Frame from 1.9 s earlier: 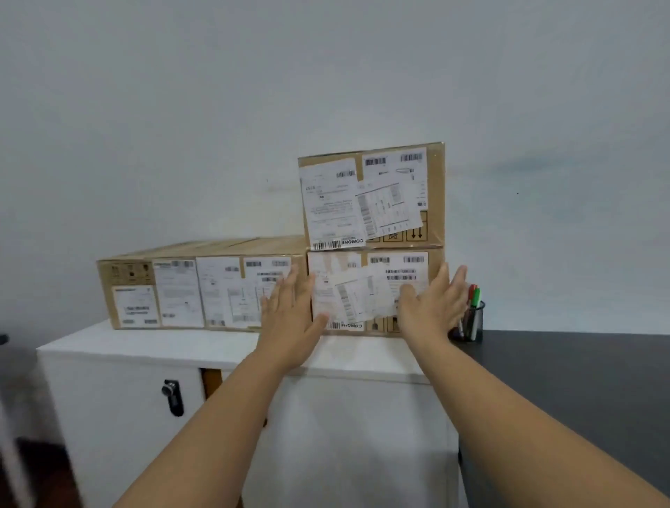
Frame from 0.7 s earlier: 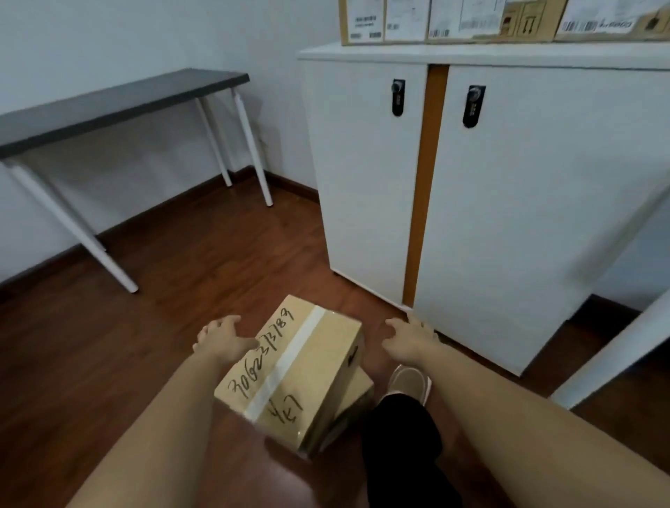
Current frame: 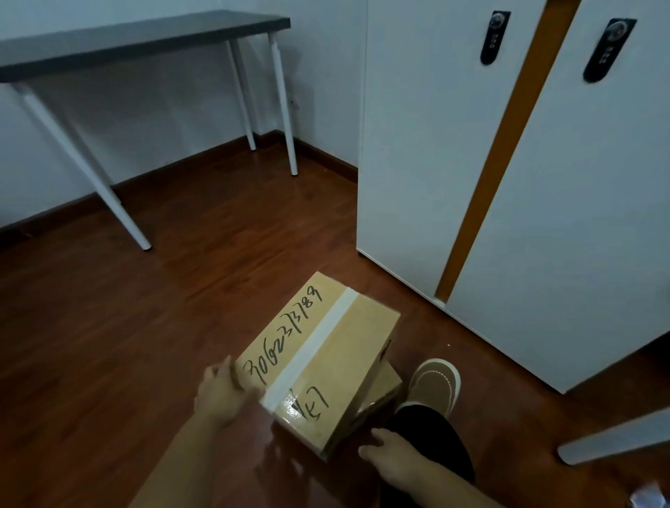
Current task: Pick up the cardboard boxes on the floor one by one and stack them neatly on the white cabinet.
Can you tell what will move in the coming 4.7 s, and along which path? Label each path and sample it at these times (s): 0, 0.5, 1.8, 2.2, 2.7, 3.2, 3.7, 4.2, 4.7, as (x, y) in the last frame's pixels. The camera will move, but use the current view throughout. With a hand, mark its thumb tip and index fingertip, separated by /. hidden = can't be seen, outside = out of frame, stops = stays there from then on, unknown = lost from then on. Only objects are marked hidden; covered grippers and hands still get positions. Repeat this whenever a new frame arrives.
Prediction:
cardboard box with white tape: (318, 358) (329, 354) outside outside outside outside stops
cardboard box marked 21/57: (377, 393) (377, 393) (377, 393) (377, 393) (377, 393) (377, 393) (377, 393) (377, 393) (345, 318)
left hand: (267, 390)/(227, 357) (297, 391)/(269, 378) outside outside outside outside outside (390, 218)/(384, 192) (325, 393)/(315, 387)
right hand: (357, 444)/(371, 427) (361, 399)/(370, 380) outside unknown

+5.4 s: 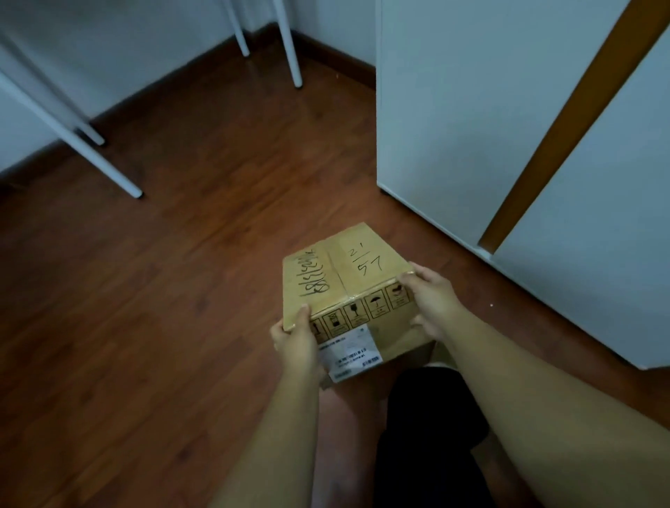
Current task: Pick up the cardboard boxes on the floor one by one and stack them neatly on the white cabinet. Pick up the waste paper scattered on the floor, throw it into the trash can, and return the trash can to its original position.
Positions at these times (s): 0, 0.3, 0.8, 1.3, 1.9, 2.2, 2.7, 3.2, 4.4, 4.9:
cardboard box marked 21/57: (354, 304) (348, 154) hidden hidden hidden hidden hidden hidden hidden hidden
left hand: (307, 305)/(295, 316) (291, 207)/(272, 220) outside unknown
right hand: (397, 276)/(403, 264) (426, 160)/(434, 141) unknown

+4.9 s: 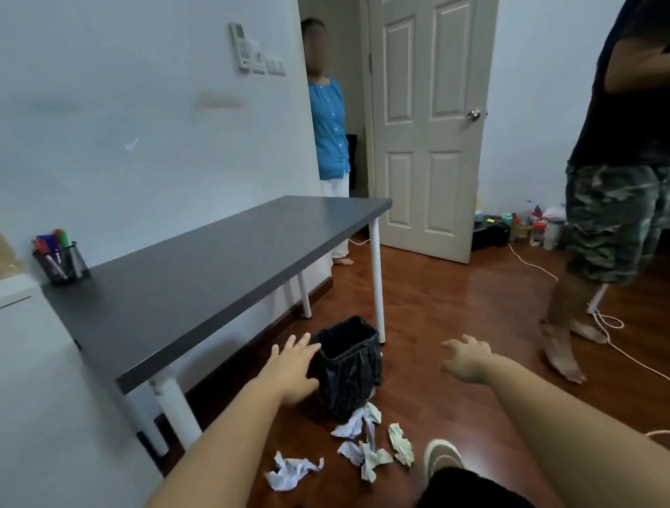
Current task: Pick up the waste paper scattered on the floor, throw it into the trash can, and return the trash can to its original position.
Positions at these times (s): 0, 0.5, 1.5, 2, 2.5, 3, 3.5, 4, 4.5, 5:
crumpled white paper: (291, 471) (291, 471) (291, 471) (291, 471) (298, 462) (325, 312) (357, 337) stops
crumpled pale green paper: (374, 461) (374, 461) (374, 461) (375, 456) (376, 451) (363, 315) (353, 337) stops
crumpled white paper: (354, 450) (354, 450) (354, 450) (354, 450) (354, 450) (354, 450) (354, 450) (354, 450) (365, 455) (345, 412)
crumpled pale green paper: (404, 454) (404, 454) (404, 454) (404, 454) (404, 454) (404, 454) (404, 454) (410, 454) (411, 435) (413, 416)
crumpled pale green paper: (396, 434) (396, 434) (396, 434) (396, 434) (396, 434) (396, 434) (396, 434) (396, 434) (391, 438) (406, 400)
left hand: (317, 379)/(320, 339) (341, 390)/(342, 362) (321, 466)/(312, 456) (312, 473)/(315, 465) (325, 457)/(316, 438) (349, 317)/(330, 303) (344, 394)/(340, 389) (367, 454)/(370, 454) (372, 462)/(369, 455) (362, 419)/(362, 415)
right hand: (438, 364)/(444, 343) (415, 357)/(418, 346) (373, 436)/(369, 437) unknown

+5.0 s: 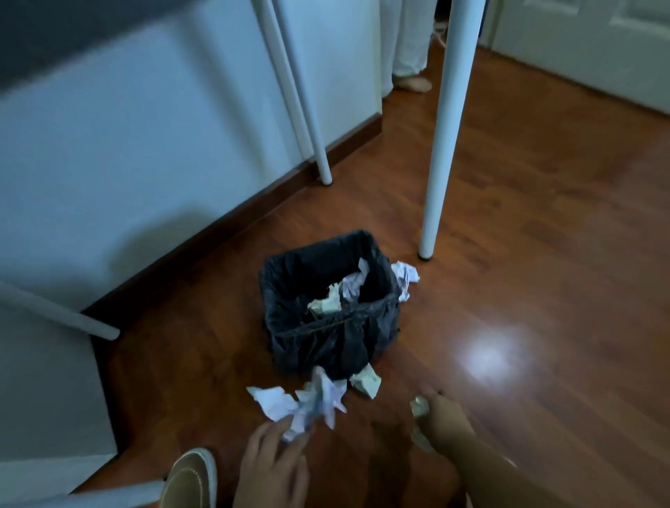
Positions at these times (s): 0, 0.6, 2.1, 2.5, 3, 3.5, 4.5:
crumpled white paper: (301, 403) (320, 284) (320, 284) (320, 284) (320, 284) hidden hidden
crumpled pale green paper: (422, 439) (350, 273) (270, 309) (270, 309) (270, 309) hidden hidden
crumpled pale green paper: (420, 406) (367, 248) (274, 296) (274, 296) (274, 296) hidden hidden
crumpled white paper: (325, 393) (325, 393) (325, 393) (314, 392) (325, 393) (268, 250) (297, 245)
crumpled pale green paper: (365, 381) (365, 381) (365, 381) (358, 373) (395, 356) (382, 244) (302, 263)
left hand: (310, 456)/(320, 435) (322, 384)/(299, 339) (339, 414)/(344, 394) (336, 448)/(327, 428) (339, 495)/(336, 434) (310, 310)/(285, 271) (365, 280)/(352, 286)
right hand: (419, 412)/(408, 394) (355, 240)/(368, 223) (382, 371)/(381, 360) (360, 398)/(351, 386) (395, 386)/(384, 362) (386, 270)/(380, 244) (407, 292)/(413, 275)

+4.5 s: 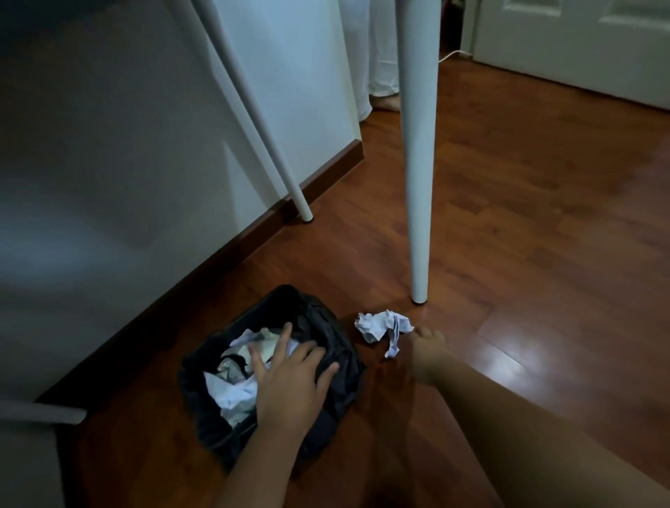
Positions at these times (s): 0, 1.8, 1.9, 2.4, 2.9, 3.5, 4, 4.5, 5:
trash can with black liner: (270, 379) (270, 351) (266, 353) (277, 394) outside hidden outside outside outside
left hand: (337, 367)/(325, 371) (222, 391)/(214, 387) (215, 380)/(215, 386) (221, 464)/(220, 411) outside unknown
right hand: (397, 362)/(403, 335) (294, 325)/(311, 322) (300, 284)/(313, 290) (352, 360)/(348, 366) outside unknown

